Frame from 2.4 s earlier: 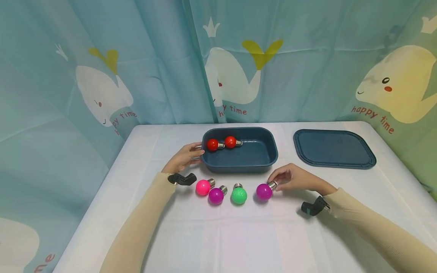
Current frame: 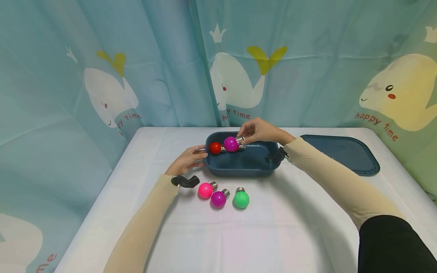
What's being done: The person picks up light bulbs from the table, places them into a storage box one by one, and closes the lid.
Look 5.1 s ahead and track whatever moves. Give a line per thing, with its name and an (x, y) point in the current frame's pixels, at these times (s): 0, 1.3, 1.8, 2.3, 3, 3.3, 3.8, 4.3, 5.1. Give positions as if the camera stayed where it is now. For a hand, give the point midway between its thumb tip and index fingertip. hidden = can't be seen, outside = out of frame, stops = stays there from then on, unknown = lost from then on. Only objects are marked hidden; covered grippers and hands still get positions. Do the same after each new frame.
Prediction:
purple light bulb: (232, 144) (219, 155) (217, 157) (216, 160) stops
right hand: (240, 141) (226, 152) (223, 153) (222, 156) (221, 158) (221, 160) (220, 158) (222, 154) (233, 153)

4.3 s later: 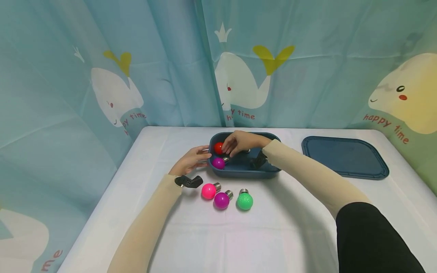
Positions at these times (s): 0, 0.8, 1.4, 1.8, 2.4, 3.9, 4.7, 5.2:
right hand: (226, 154) (237, 153) (248, 165) (251, 177) (254, 193) (247, 199) (252, 200) (251, 201)

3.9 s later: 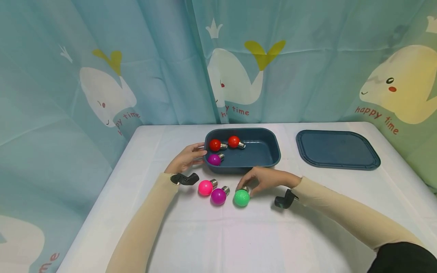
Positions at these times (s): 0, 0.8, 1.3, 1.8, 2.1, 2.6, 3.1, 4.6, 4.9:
green light bulb: (242, 197) (243, 198) (243, 198) (242, 198) (242, 198) (243, 199) (244, 200) (257, 190) (260, 184)
right hand: (243, 195) (248, 195) (247, 197) (247, 196) (247, 196) (248, 197) (249, 197) (263, 187) (267, 181)

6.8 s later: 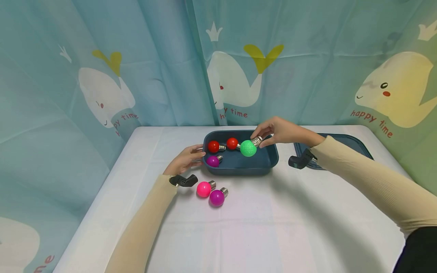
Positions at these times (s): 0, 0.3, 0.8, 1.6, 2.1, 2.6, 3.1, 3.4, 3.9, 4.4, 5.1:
green light bulb: (249, 147) (246, 144) (243, 138) (237, 142) (234, 147) (232, 150) (231, 153) (232, 152) (231, 153) stops
right hand: (256, 144) (253, 141) (248, 135) (242, 139) (239, 144) (236, 147) (236, 149) (236, 149) (236, 150) (238, 152) (237, 155)

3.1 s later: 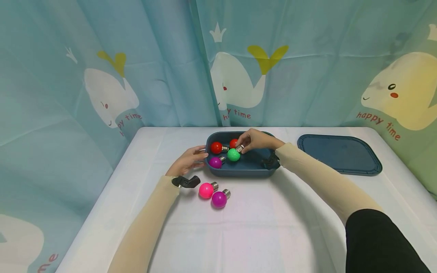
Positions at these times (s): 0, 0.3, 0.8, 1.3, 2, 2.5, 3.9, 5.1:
green light bulb: (234, 154) (235, 153) (234, 155) (235, 156) (232, 156) (233, 162) stops
right hand: (239, 151) (239, 150) (239, 151) (241, 153) (240, 156) (239, 160) (234, 160) (248, 147)

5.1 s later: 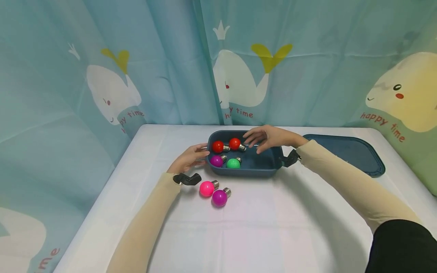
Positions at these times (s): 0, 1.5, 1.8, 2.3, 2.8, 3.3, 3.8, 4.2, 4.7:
right hand: (249, 146) (242, 175) (238, 181) (233, 188) (230, 192) (228, 193) stops

